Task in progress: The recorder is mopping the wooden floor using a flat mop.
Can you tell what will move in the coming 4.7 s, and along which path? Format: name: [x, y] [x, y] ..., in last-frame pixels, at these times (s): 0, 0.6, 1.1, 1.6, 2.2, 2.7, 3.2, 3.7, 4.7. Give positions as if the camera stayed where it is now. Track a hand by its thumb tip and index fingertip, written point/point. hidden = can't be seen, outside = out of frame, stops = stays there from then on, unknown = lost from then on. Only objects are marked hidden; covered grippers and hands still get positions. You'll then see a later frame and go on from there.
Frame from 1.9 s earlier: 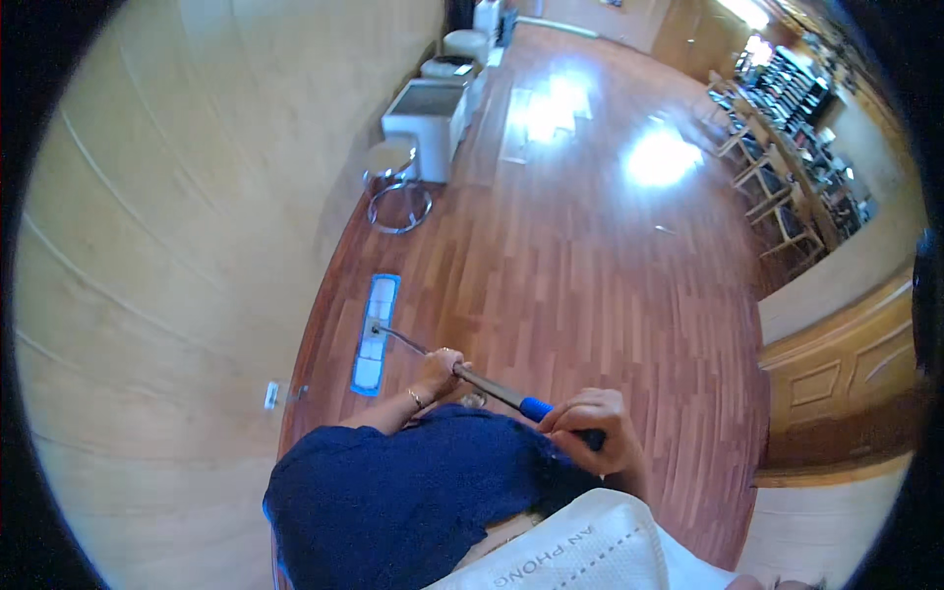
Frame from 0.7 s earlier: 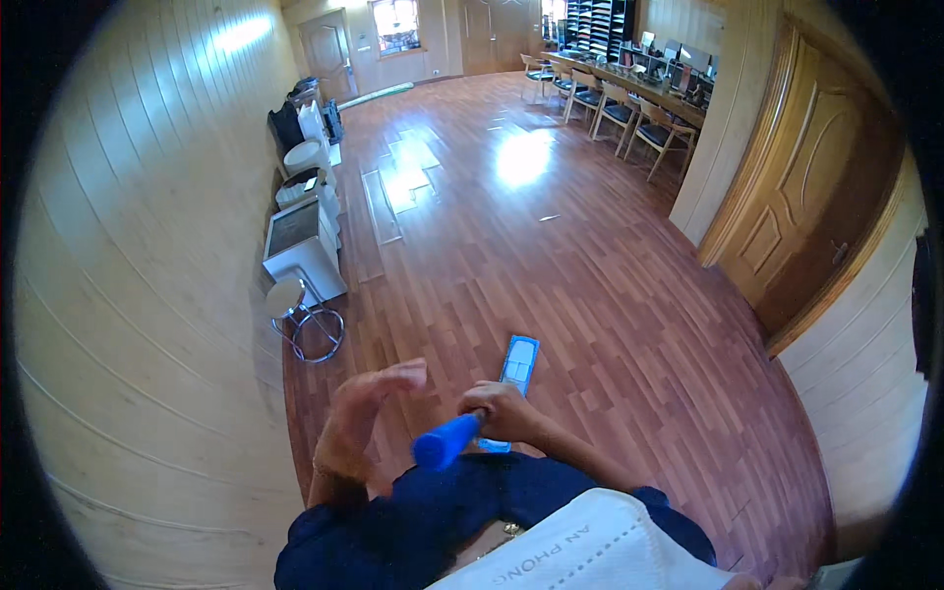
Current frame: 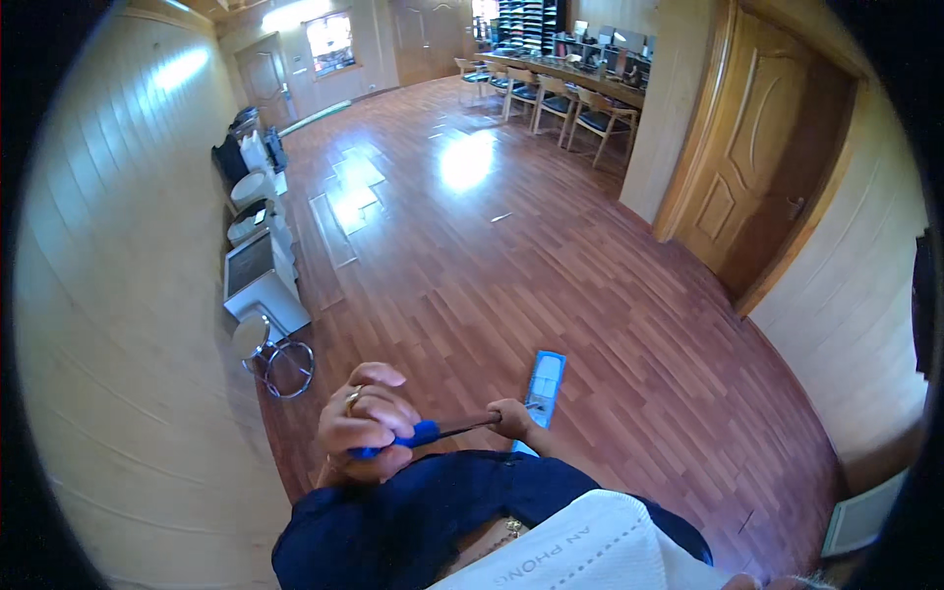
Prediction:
blue flat mop with metal handle: [512, 416] [619, 456] [640, 537] [659, 505] [575, 388] [441, 389] [471, 363] [607, 388] [666, 412]
left hand: [418, 453]/[389, 439] [539, 374]/[553, 339] [602, 476]/[612, 475] [613, 494]/[616, 487] [534, 430]/[533, 422] [419, 473]/[411, 445] [415, 433]/[408, 412] [557, 412]/[559, 403] [631, 417]/[632, 407]
right hand: [485, 422]/[492, 420] [582, 452]/[586, 459] [608, 533]/[620, 529] [638, 499]/[644, 503] [549, 396]/[559, 377] [432, 405]/[432, 399] [456, 379]/[465, 377] [593, 387]/[596, 395] [643, 414]/[648, 409]

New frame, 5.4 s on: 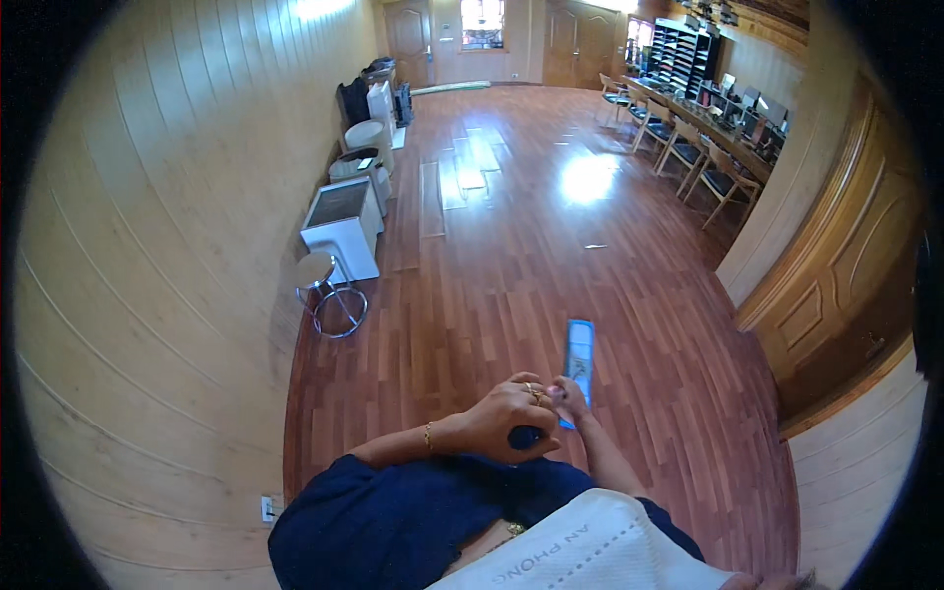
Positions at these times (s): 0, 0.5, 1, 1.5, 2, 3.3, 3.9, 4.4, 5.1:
blue flat mop with metal handle: [565, 392] [439, 397] [432, 406] [505, 372] [554, 405] [603, 307] [652, 331] [717, 458] [705, 536]
left hand: [554, 444]/[544, 436] [473, 480]/[445, 469] [450, 494]/[421, 480] [519, 437]/[509, 427] [535, 484]/[534, 454] [608, 345]/[598, 336] [646, 309]/[635, 298] [698, 407]/[707, 392] [685, 518]/[694, 511]
right hand: [543, 393]/[551, 389] [433, 414]/[432, 405] [427, 418]/[419, 415] [484, 382]/[490, 374] [509, 412]/[519, 408] [581, 331]/[587, 329] [610, 340]/[618, 350] [674, 458]/[677, 455] [676, 534]/[679, 542]

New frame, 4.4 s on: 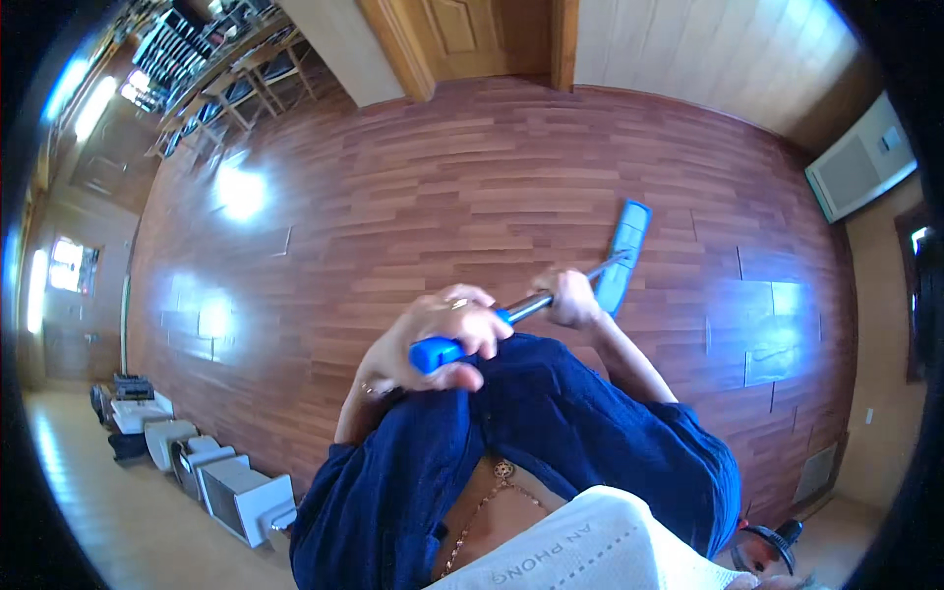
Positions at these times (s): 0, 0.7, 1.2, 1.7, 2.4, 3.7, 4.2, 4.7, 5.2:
blue flat mop with metal handle: [565, 291] [647, 275] [517, 238] [386, 285] [395, 265] [437, 195] [364, 258] [344, 358] [363, 382]
left hand: [482, 393]/[468, 355] [616, 338]/[615, 328] [514, 319]/[504, 316] [443, 332]/[424, 337] [429, 343]/[402, 339] [441, 254]/[431, 246] [414, 277]/[403, 276] [399, 356]/[392, 370] [416, 426]/[404, 431]
right hand: [539, 304]/[538, 297] [627, 280]/[637, 278] [505, 255]/[521, 249] [400, 305]/[405, 295] [405, 288]/[413, 282] [437, 220]/[442, 212] [363, 270]/[362, 272] [384, 373]/[367, 375] [392, 399]/[386, 387]

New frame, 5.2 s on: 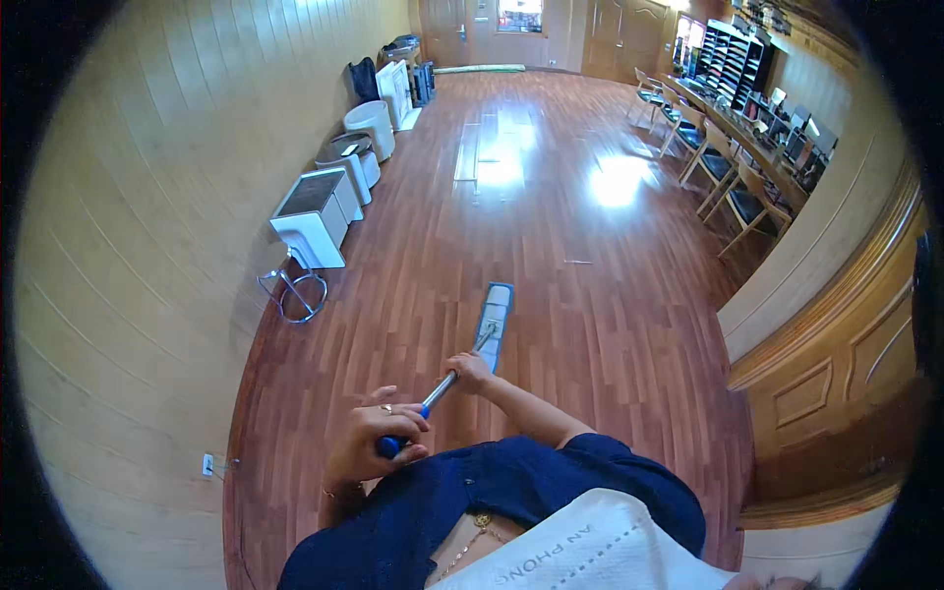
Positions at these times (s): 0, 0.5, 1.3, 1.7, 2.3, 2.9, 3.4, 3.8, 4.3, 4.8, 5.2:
blue flat mop with metal handle: [462, 369] [506, 380] [599, 529] outside outside [542, 542] [545, 536] [556, 522] [543, 438] [504, 346] [483, 359]
left hand: [428, 452]/[421, 440] [420, 425]/[414, 415] [537, 528]/[541, 519] [526, 584]/[531, 580] outside/[524, 587] outside outside [557, 548]/[557, 541] [563, 475]/[554, 465] [524, 375]/[515, 371] [508, 389]/[502, 385]
right hand: [442, 383]/[454, 376] [489, 382]/[503, 386] [602, 513]/[599, 521] [568, 584]/[567, 589] [548, 582]/[554, 587] [534, 544]/[553, 532] outside outside [503, 560]/[514, 560] [476, 430]/[492, 420] [470, 458]/[486, 446]

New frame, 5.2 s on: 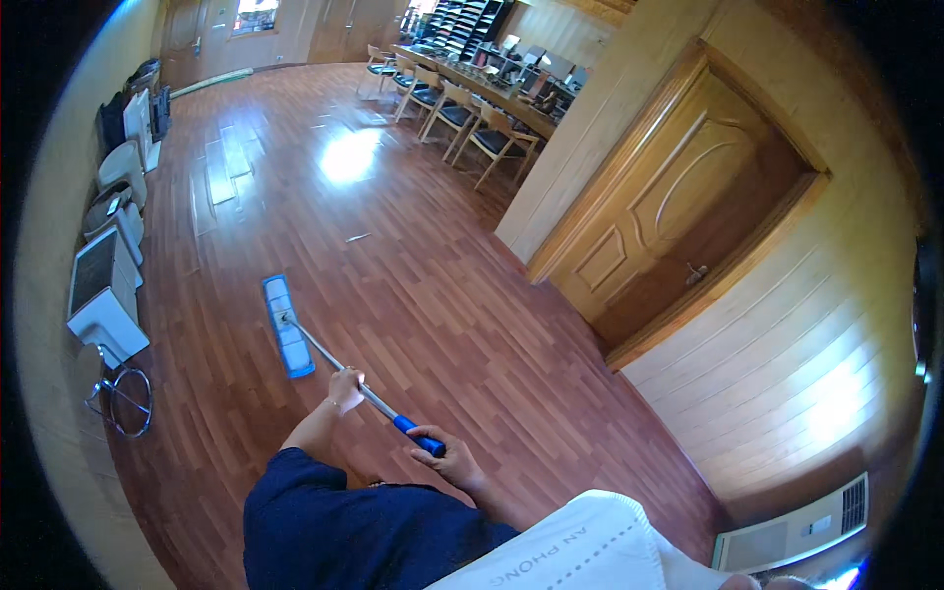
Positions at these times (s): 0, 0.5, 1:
blue flat mop with metal handle: [339, 369] [413, 452] [481, 551]
left hand: [368, 387]/[360, 387] [436, 471]/[430, 467] [485, 569]/[482, 564]
right hand: [412, 452]/[412, 433] [520, 552]/[521, 544] outside

